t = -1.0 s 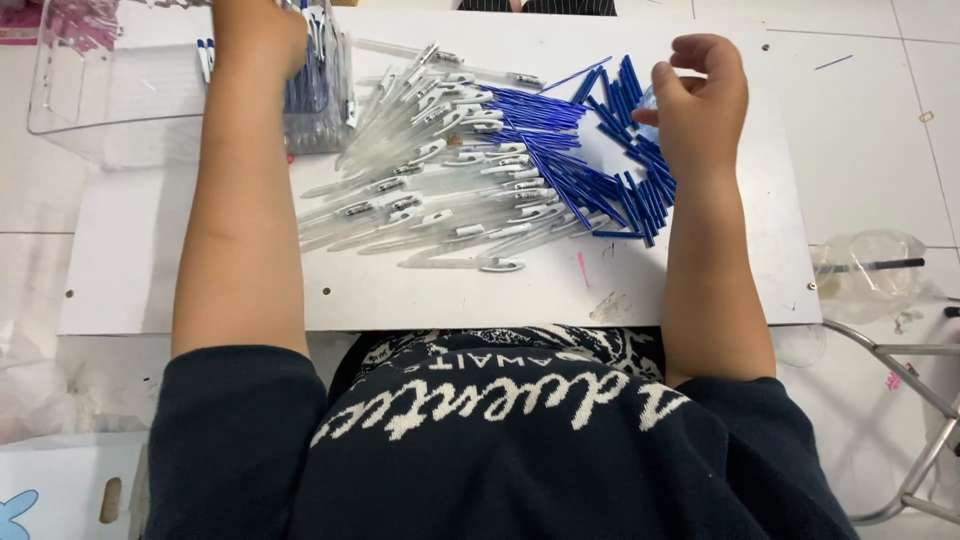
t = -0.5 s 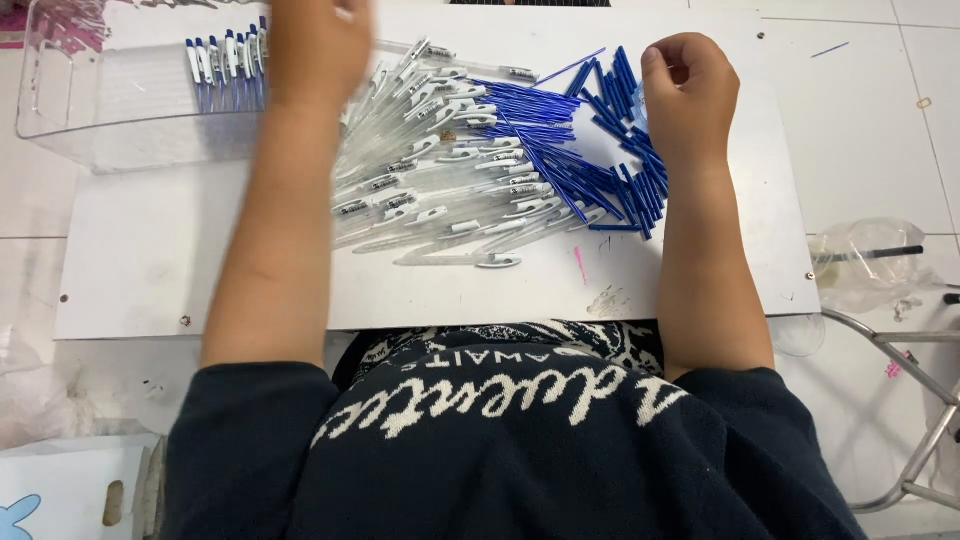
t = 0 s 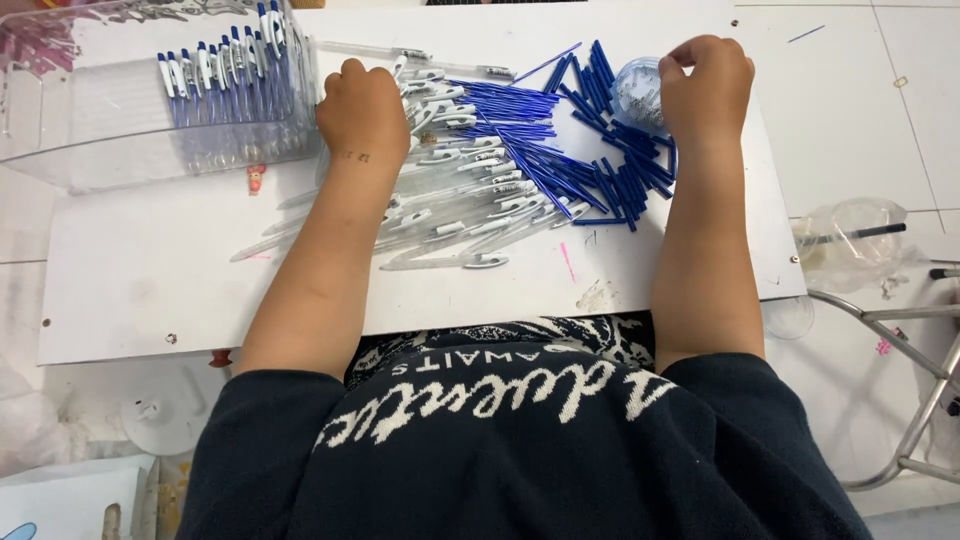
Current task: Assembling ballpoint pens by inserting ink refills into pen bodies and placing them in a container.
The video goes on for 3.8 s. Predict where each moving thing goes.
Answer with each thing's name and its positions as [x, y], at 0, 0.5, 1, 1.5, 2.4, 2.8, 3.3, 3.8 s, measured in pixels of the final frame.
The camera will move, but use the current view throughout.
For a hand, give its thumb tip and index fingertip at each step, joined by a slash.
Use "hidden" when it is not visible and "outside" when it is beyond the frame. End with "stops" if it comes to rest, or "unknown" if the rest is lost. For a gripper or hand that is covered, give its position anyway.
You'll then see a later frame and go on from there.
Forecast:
clear pen barrel with white clip: hidden [456, 59] [469, 87] [493, 98] [480, 94] [476, 87] [478, 95] [490, 102]
left hand: [377, 115]/[380, 103] [440, 78]/[439, 67] [452, 98]/[459, 85] [476, 107]/[488, 93] [459, 99]/[473, 89] [460, 97]/[470, 86] [457, 103]/[468, 93] [473, 107]/[484, 96]
right hand: [674, 58]/[673, 59] [645, 91]/[645, 91] [642, 100]/[641, 96] [633, 49]/[625, 48] [667, 77]/[658, 78] [653, 88]/[649, 82] [660, 62]/[662, 97] [620, 57]/[615, 60]

